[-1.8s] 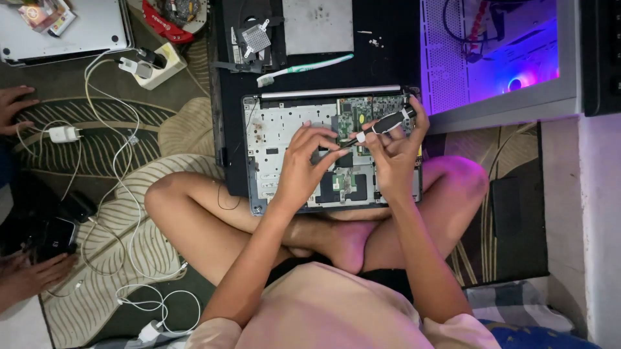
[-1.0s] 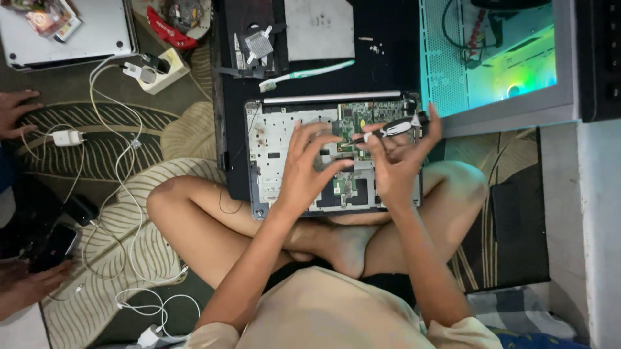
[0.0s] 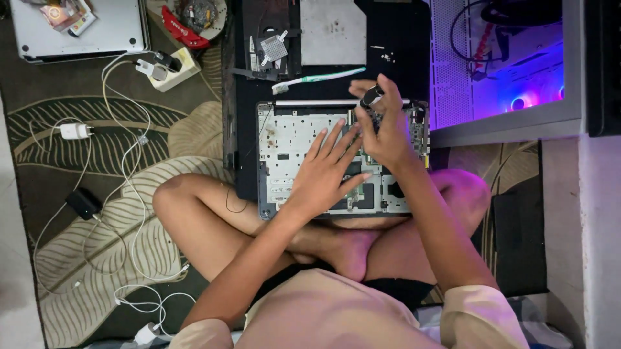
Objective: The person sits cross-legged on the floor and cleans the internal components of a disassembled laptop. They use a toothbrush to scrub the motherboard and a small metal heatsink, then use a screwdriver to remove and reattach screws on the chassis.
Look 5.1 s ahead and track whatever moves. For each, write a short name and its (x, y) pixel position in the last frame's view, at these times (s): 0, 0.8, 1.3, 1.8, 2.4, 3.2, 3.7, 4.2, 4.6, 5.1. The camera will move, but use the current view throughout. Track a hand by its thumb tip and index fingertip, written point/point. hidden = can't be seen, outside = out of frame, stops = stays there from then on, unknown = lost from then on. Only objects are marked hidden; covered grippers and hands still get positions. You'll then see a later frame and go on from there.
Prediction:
black and white screwdriver: (370, 100) (364, 100) (364, 92) (365, 98) (369, 100) (362, 103) (376, 99) (455, 36) (421, 38) (412, 42)
right hand: (357, 107)/(383, 72) (351, 105)/(370, 72) (352, 109)/(372, 63) (350, 109)/(377, 71) (357, 109)/(386, 73) (352, 109)/(366, 76) (365, 106)/(386, 75) (431, 48)/(490, 12) (400, 49)/(445, 11) (395, 52)/(430, 19)

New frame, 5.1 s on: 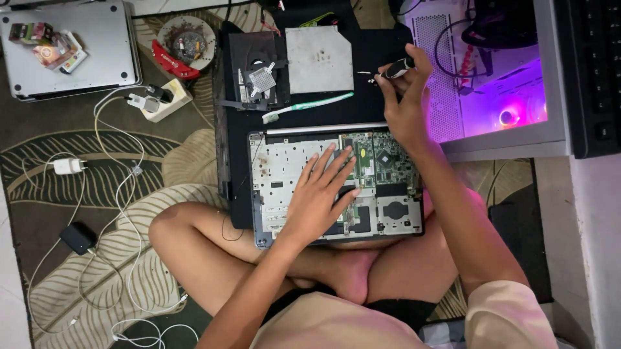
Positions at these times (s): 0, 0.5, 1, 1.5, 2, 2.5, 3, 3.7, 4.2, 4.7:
black and white screwdriver: (395, 70) (407, 123) (393, 158) (395, 160) (393, 163) (393, 162) (392, 162) (475, 123) (456, 119) (454, 119)
left hand: (358, 191)/(353, 159) (351, 182)/(347, 153) (353, 185)/(352, 178) (351, 186)/(347, 183) (349, 185)/(348, 182) (349, 185)/(348, 182) (350, 185)/(349, 183) (370, 210)/(374, 172) stops
right hand: (380, 79)/(411, 49) (387, 132)/(440, 103) (382, 167)/(422, 141) (380, 168)/(423, 143) (377, 170)/(422, 144) (381, 169)/(425, 145) (376, 170)/(420, 144) (451, 131)/(523, 115) (439, 126)/(488, 101) (434, 125)/(484, 100)

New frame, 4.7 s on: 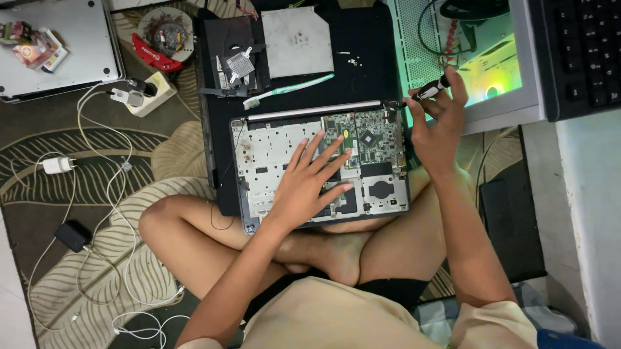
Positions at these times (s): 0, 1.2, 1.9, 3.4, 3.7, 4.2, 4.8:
black and white screwdriver: (429, 90) (421, 93) (418, 97) (212, 244) (243, 201) (289, 157) (291, 156)
green and white toothbrush: (289, 89) (289, 89) (289, 89) (295, 93) (348, 116) (344, 149) (368, 102)
left hand: (352, 185)/(353, 151) (353, 185)/(353, 151) (352, 185)/(353, 151) (200, 223)/(222, 239) (256, 200)/(266, 183) (293, 158)/(304, 152) (297, 158)/(302, 147)
right hand: (410, 98)/(456, 67) (397, 104)/(442, 70) (407, 105)/(440, 76) (302, 91)/(305, 82) (359, 129)/(361, 119) (379, 166)/(346, 145) (373, 123)/(360, 120)

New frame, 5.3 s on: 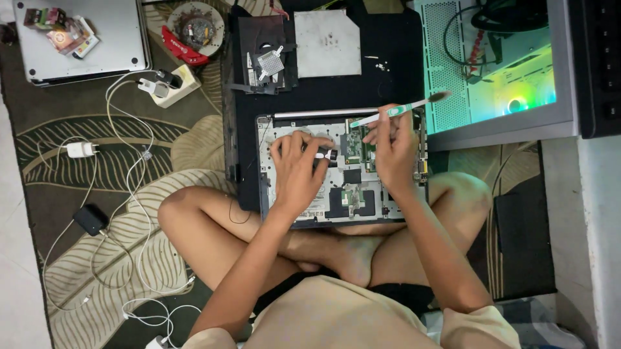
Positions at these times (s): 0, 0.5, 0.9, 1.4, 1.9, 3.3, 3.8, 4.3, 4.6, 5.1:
green and white toothbrush: (397, 111) (399, 110) (378, 139) (372, 154) (407, 166) (453, 212) (408, 202) (448, 193) (395, 212) (428, 174)
right hand: (386, 116)/(379, 111) (394, 113)/(382, 113) (391, 155)/(376, 132) (389, 166)/(372, 152) (417, 190)/(405, 174) (454, 224)/(453, 197) (424, 229)/(412, 198) (448, 218)/(446, 191) (401, 231)/(390, 207) (430, 195)/(422, 166)

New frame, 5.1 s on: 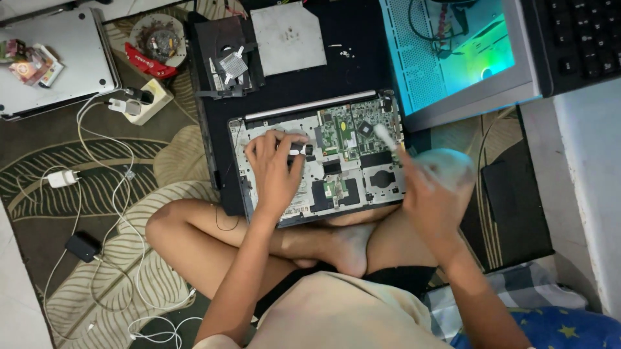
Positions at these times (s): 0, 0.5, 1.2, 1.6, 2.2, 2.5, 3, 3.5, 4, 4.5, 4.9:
green and white toothbrush: (402, 156) (412, 127) (414, 122) (412, 158) (417, 158) (415, 127) (377, 178) (368, 148) (338, 149) (395, 124) (419, 126)
right hand: (408, 176)/(395, 149) (400, 145)/(408, 144) (404, 140)/(409, 142) (422, 173)/(414, 153) (425, 173)/(416, 149) (420, 142)/(414, 121) (383, 177)/(406, 197) (386, 172)/(376, 154) (353, 155)/(340, 142) (408, 146)/(403, 125) (427, 138)/(418, 126)

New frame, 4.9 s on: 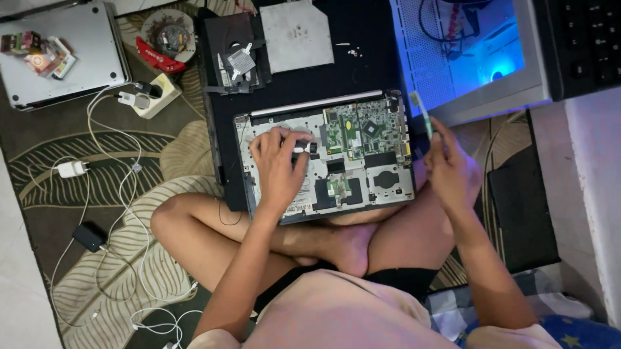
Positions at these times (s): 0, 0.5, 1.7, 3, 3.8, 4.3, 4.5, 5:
black and white screwdriver: (299, 148) (298, 147) (222, 223) (252, 232) (251, 232) (254, 231) (251, 232) (240, 233)
green and white toothbrush: (428, 126) (426, 180) (367, 196) (332, 117) (333, 117) (297, 141) (275, 190) (282, 201)
left hand: (306, 152)/(310, 141) (306, 151)/(310, 140) (239, 213)/(243, 212) (272, 218)/(271, 225) (272, 217)/(271, 225) (275, 219)/(273, 224) (265, 223)/(269, 229) (235, 226)/(254, 213)
right hand: (435, 139)/(427, 126) (434, 193)/(424, 180) (375, 215)/(368, 190) (350, 118)/(326, 111) (354, 113)/(328, 111) (320, 143)/(290, 138) (301, 183)/(265, 184) (304, 220)/(270, 197)

